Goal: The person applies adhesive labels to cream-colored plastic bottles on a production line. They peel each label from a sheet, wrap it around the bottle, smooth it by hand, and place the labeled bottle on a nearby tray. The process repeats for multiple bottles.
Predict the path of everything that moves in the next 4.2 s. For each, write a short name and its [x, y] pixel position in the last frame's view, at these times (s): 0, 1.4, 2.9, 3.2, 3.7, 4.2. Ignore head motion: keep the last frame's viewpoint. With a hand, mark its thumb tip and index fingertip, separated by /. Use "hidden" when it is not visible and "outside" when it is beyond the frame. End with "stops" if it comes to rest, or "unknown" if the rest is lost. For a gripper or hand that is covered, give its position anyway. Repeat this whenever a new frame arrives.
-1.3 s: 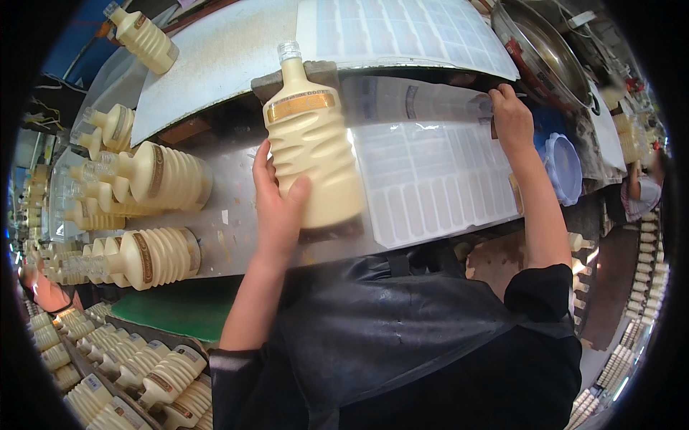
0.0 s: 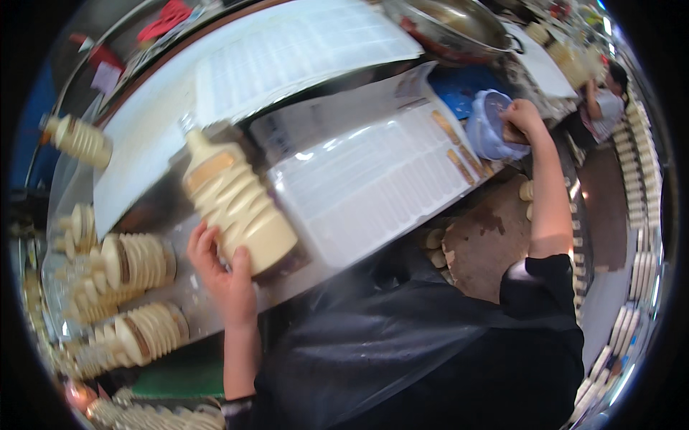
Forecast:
flat brown scraper: [514, 133] [364, 236] [350, 257] [340, 262] [337, 255] [330, 261]
clear label with gold emblem: [502, 109] [297, 189] [276, 229] [279, 228] [269, 230] [270, 227]
left hand: [239, 249]/[213, 226] [290, 214]/[285, 205] [248, 247]/[250, 240] [255, 250]/[255, 241] [228, 247]/[225, 237] [243, 242]/[218, 228]
right hand: [503, 114]/[508, 116] [299, 212]/[294, 202] [287, 238]/[287, 228] [283, 233]/[291, 233] [288, 214]/[294, 209] [280, 225]/[284, 212]

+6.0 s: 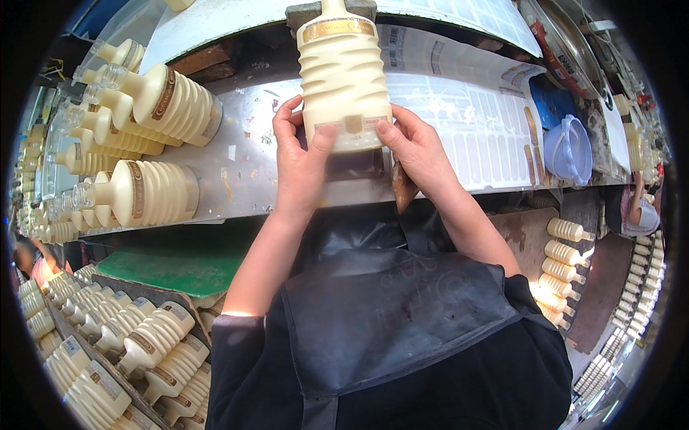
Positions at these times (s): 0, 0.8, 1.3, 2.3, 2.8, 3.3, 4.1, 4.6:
flat brown scraper: [403, 186] [420, 177] [429, 172] [416, 190] [409, 190] [409, 189] [411, 186] [425, 175]
clear label with gold emblem: [353, 125] [371, 121] [374, 120] [353, 127] [354, 127] [356, 126] [359, 127] [381, 122]
left hand: [331, 123]/[300, 98] [357, 147]/[312, 104] [359, 146]/[315, 104] [322, 138]/[306, 109] [319, 129]/[309, 109] [323, 132]/[310, 108] [332, 142]/[310, 109] [361, 152]/[321, 107]
right hand: [376, 125]/[373, 112] [405, 108]/[390, 116] [412, 113]/[393, 116] [392, 125]/[384, 107] [380, 129]/[378, 108] [381, 128]/[379, 107] [386, 124]/[382, 109] [410, 112]/[394, 120]

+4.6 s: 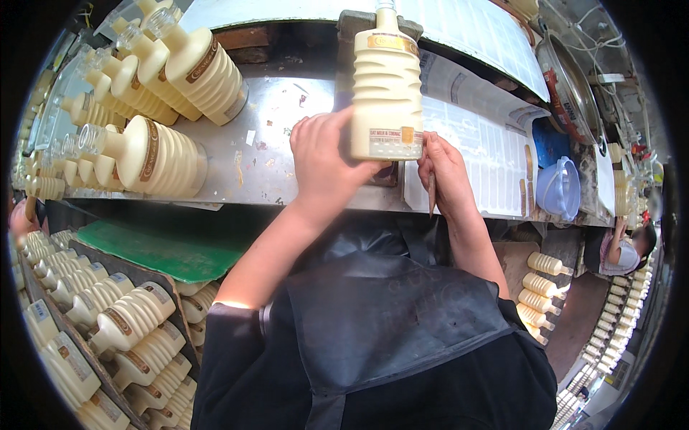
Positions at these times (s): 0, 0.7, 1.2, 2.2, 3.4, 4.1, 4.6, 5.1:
flat brown scraper: [432, 191] [432, 206] [429, 209] [413, 199] [402, 132] [416, 166] [419, 165] [398, 157]
clear label with gold emblem: [403, 135] [365, 129] [359, 131] [376, 136] [369, 136] [378, 136] [377, 135] hidden
left hand: [381, 159]/[356, 110] [359, 155]/[337, 108] [353, 154]/[333, 107] [366, 133]/[336, 105] [374, 150]/[335, 107] [360, 124]/[333, 100] [363, 145]/[336, 106] [378, 157]/[365, 112]
right hand: [429, 132]/[411, 137] [426, 152]/[408, 129] [421, 153]/[405, 126] [398, 138]/[397, 129] [408, 132]/[409, 109] [422, 153]/[427, 140] [427, 151]/[430, 140] [409, 152]/[410, 138]

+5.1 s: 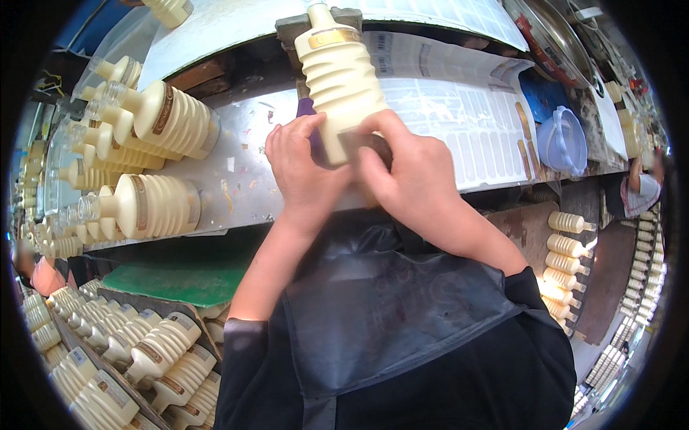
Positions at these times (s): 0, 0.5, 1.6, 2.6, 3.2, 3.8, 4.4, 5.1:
flat brown scraper: [364, 154] [376, 149] [401, 152] [386, 139] [390, 134] [359, 170] [378, 154] [393, 142]
clear label with gold emblem: hidden hidden [350, 134] [337, 136] [340, 133] [353, 129] [371, 126] [346, 133]
left hand: [352, 156]/[321, 116] [358, 153]/[327, 116] [315, 139]/[300, 118] [298, 134]/[291, 112] [336, 155]/[295, 118] [338, 154]/[300, 115] [349, 150]/[314, 112] [336, 158]/[293, 118]
right hand: [374, 146]/[372, 131] [381, 145]/[380, 130] [404, 134]/[407, 123] [393, 125]/[392, 108] [393, 154]/[396, 143] [384, 173]/[377, 166] [362, 171]/[347, 153] [400, 121]/[398, 119]

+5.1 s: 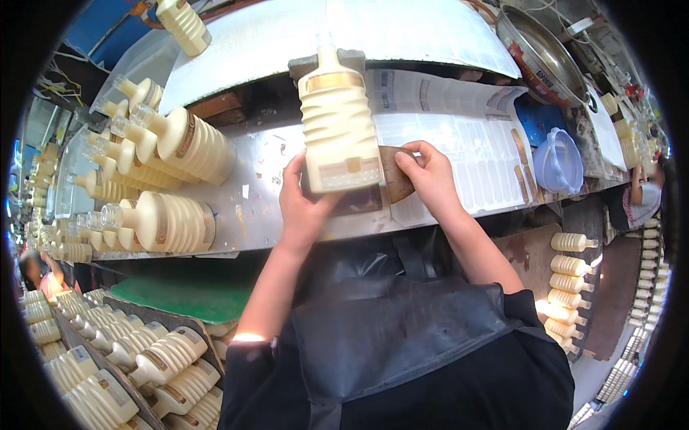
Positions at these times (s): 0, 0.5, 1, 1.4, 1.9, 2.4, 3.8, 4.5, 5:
cream ribbed bottle with gold label: [338, 127] [352, 121] [331, 147] [233, 36] [174, 30] [169, 31] [210, 9] stops
cream ribbed bottle: hidden hidden hidden hidden [552, 344] [505, 372] [490, 173] [339, 115] [348, 119]
flat brown scraper: [395, 174] [406, 156] [391, 208] [450, 212] [521, 274] [509, 371] [545, 169] [396, 207] [506, 241]
clear label with gold emblem: [352, 166] [353, 185] [354, 209] hidden hidden hidden hidden hidden hidden
left hand: [342, 189]/[304, 151] [347, 140]/[316, 101] [331, 76]/[318, 77] outside outside/[146, 4] outside [449, 195]/[434, 117] [346, 146]/[293, 107] [323, 156]/[286, 119]
right hand: [401, 154]/[399, 152] [375, 112]/[366, 132] [355, 178]/[358, 141] [417, 178]/[405, 157] [522, 233]/[512, 232] [524, 368]/[521, 377] [529, 100]/[514, 91] [382, 161]/[383, 133] [525, 217]/[528, 201]

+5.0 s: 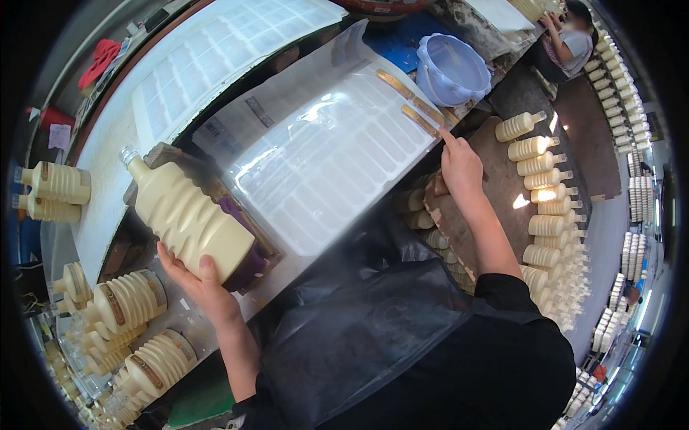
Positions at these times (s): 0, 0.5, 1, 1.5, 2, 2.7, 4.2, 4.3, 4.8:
cream ribbed bottle: [192, 218] [191, 222] [189, 219] [189, 219] [189, 219] [189, 219] [205, 219] stops
flat brown scraper: [441, 184] [430, 191] [430, 165] [429, 191] [429, 185] [295, 229] [229, 204] [231, 198] [229, 204]
gold label strip: [420, 120] [420, 120] [418, 120] [417, 121] [413, 142] [210, 219] [169, 191] stops
left hand: [203, 257]/[161, 240] [203, 257]/[163, 240] [201, 265]/[155, 256] [346, 189]/[345, 168] [363, 182]/[358, 161] [183, 230]/[185, 216] [151, 198]/[154, 191] stops
right hand: [447, 148]/[441, 129] [430, 150]/[430, 136] [428, 133]/[435, 127] [426, 158]/[428, 134] [413, 145]/[413, 149] [229, 205]/[233, 205] [176, 163]/[179, 162] [173, 167]/[175, 161] [175, 178]/[183, 163]

